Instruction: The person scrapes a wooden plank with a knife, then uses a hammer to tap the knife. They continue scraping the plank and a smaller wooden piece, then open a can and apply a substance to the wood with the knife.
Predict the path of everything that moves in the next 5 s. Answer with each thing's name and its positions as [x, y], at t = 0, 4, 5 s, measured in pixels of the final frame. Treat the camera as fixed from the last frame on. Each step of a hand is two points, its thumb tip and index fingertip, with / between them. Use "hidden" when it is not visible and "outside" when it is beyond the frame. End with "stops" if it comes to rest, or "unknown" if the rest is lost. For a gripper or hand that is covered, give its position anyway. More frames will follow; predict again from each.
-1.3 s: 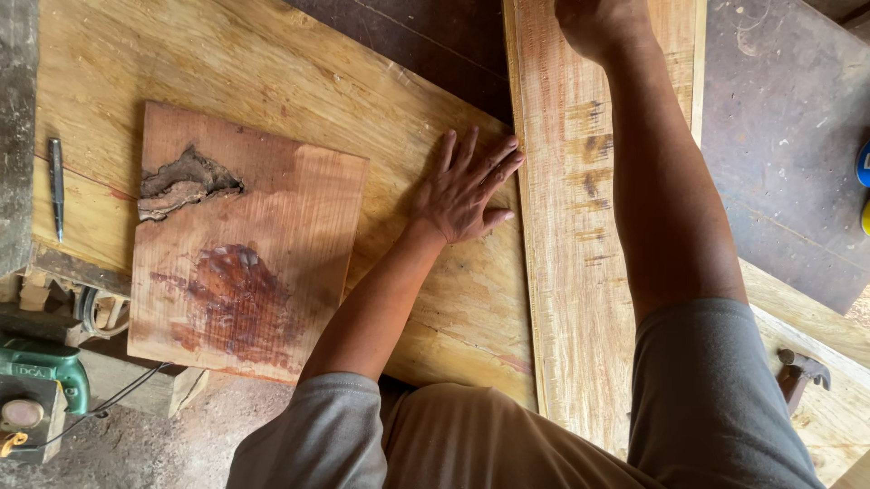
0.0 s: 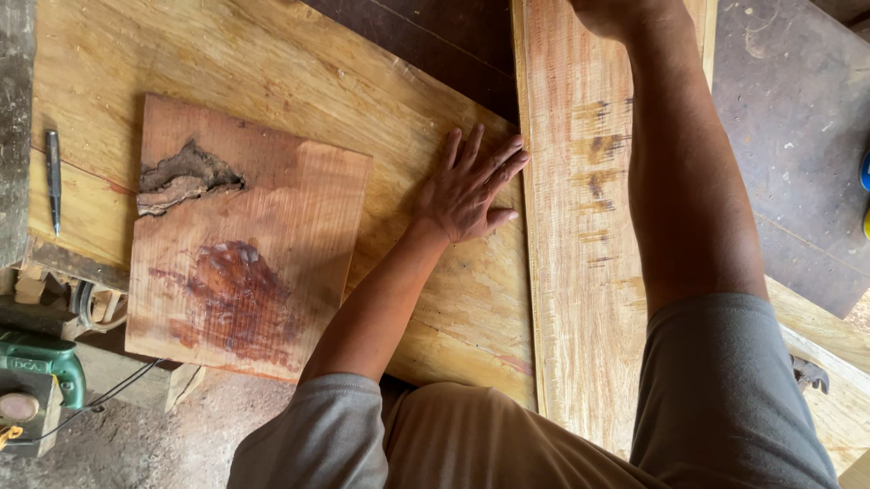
left hand: [516, 212]/[525, 150] [517, 214]/[524, 146] [564, 244]/[553, 173]

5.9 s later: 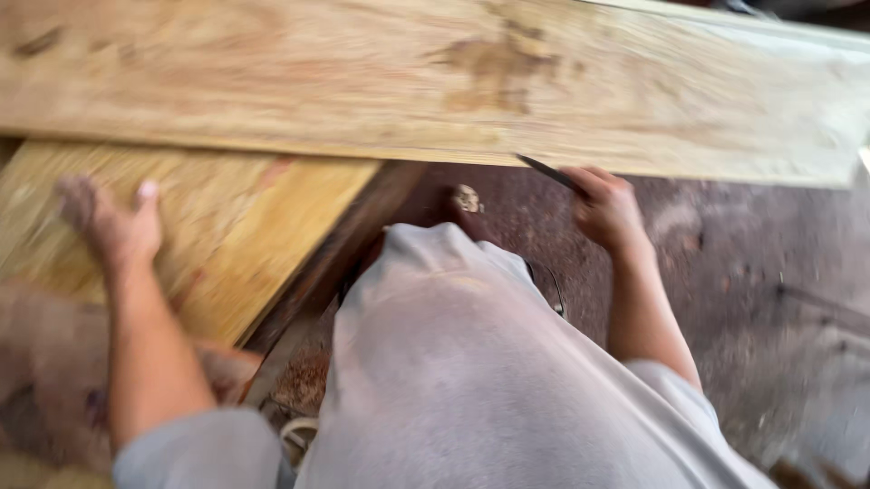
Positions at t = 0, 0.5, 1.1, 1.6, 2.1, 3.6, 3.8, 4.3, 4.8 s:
knife with dark handle: [551, 173] [562, 191] [587, 137] [543, 114] [455, 74] [88, 432] [105, 410] [160, 397] [165, 428]
small reddish stained wooden board: [68, 380] [68, 380] [68, 380] [68, 380] [68, 380] [68, 380] [59, 385] [59, 384] [50, 392]
left hand: [151, 186]/[76, 173] [276, 258]/[230, 228] [279, 213]/[251, 192] [279, 204]/[251, 180] [287, 272]/[265, 255] outside outside outside outside
right hand: [577, 183]/[557, 164] [588, 209]/[575, 187] [568, 160]/[573, 154] [531, 135]/[536, 121] [459, 102]/[459, 85] [95, 418]/[78, 429] [133, 403]/[106, 412] [191, 407]/[186, 399] [176, 428]/[168, 433]

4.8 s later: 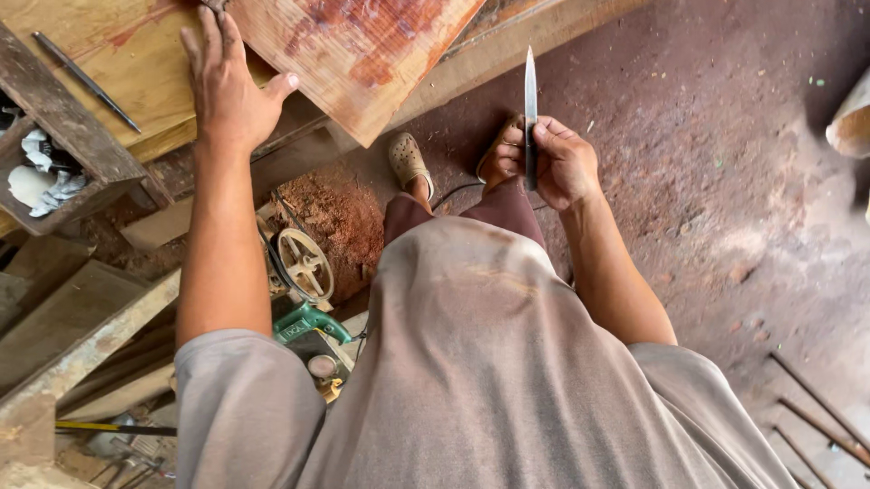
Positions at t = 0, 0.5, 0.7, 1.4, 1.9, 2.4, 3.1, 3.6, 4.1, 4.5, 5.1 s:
knife with dark handle: [530, 115] [474, 88] [462, 101] [474, 85] [489, 56] [456, 95] [519, 92] [494, 83] outside outside [712, 86]
small reddish stained wooden board: [351, 34] [371, 27] [362, 27] [359, 18] [354, 17] [372, 29] [376, 27] [381, 33] [376, 14] outside outside
left hand: [296, 78]/[216, 10] [323, 87]/[256, 2] [324, 90]/[254, 3] [324, 85]/[261, 10] [327, 90]/[261, 23] [330, 89]/[264, 8] [334, 89]/[272, 19] [330, 82]/[272, 11] [331, 86]/[279, 27] [331, 80]/[274, 0] [344, 30]/outside
right hand: [540, 124]/[524, 125] [479, 121]/[487, 88] [468, 130]/[473, 96] [478, 110]/[475, 102] [495, 87]/[493, 73] [466, 135]/[472, 102] [540, 122]/[532, 108] [507, 113]/[497, 95] [510, 30]/[502, 14] [543, 17]/[529, 5] [719, 121]/[718, 112]

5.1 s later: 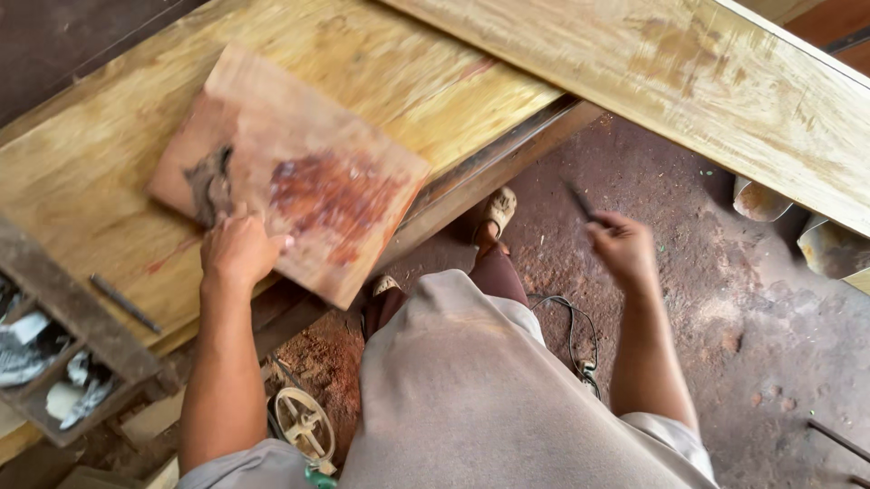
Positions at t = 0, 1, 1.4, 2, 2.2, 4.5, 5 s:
knife with dark handle: [582, 204] hidden hidden hidden [638, 8] hidden hidden
small reddish stained wooden board: [288, 177] [342, 249] stops
yellow can: hidden hidden hidden hidden [606, 48] [543, 99] [563, 50]
round metal lid of yellow can: hidden hidden hidden hidden [624, 26] [544, 107] [565, 46]
left hand: [293, 239]/[265, 213] [544, 15]/outside [569, 13]/outside [543, 29]/[524, 24] [416, 127]/[440, 76] [595, 65]/[569, 31] [598, 77]/[590, 17]
right hand: [596, 228]/[594, 219] outside unknown

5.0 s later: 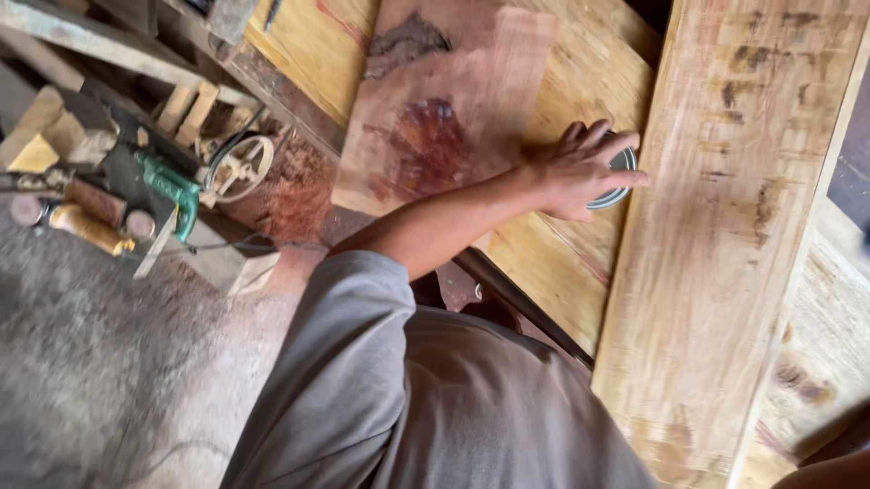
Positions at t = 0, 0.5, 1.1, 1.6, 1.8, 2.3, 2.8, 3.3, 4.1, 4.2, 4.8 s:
knife with dark handle: hidden [627, 330] [505, 268] [455, 249] [446, 282] [390, 245] [361, 201] [392, 252] [414, 281] [395, 258] [316, 115]
small reddish stained wooden board: [442, 109] [442, 109] [420, 140] [400, 127] [398, 116] stops
yellow can: [602, 174] [452, 69] outside outside outside [274, 30] [300, 67] [298, 58] [312, 69] [312, 69] [337, 98]
round metal lid of yellow can: [608, 177] [451, 60] outside outside outside [267, 21] [292, 63] [282, 48] outside outside outside
blue and brown can with silver lid: hidden [594, 311] [521, 236] stops

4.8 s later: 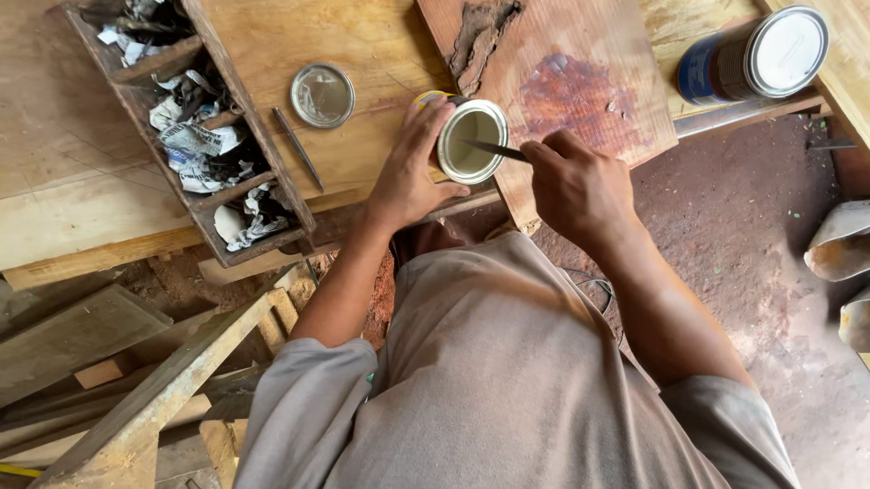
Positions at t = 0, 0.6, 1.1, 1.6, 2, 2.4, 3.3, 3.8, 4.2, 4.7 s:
knife with dark handle: [500, 151] [484, 156] [482, 163] [502, 163] [503, 153] [502, 158] [506, 155] [651, 154] [652, 143] [655, 160]
yellow can: [462, 136] [455, 133] [459, 133] [464, 137] [462, 135] [463, 136] [463, 133] [444, 128] [450, 127] [462, 144]
left hand: [467, 191]/[443, 103] [470, 190]/[454, 112] [470, 190]/[453, 114] [471, 183]/[435, 100] [470, 185]/[429, 100] [471, 186]/[432, 102] [471, 184]/[430, 99] [451, 175]/[416, 95] [449, 176]/[416, 97] [459, 187]/[440, 96]
right hand: [542, 165]/[530, 155] [509, 158]/[503, 158] [486, 172]/[487, 158] [511, 183]/[521, 170] [516, 186]/[514, 160] [515, 187]/[505, 170] [519, 186]/[509, 161] [648, 184]/[647, 172] [652, 176]/[652, 153] [661, 185]/[671, 158]

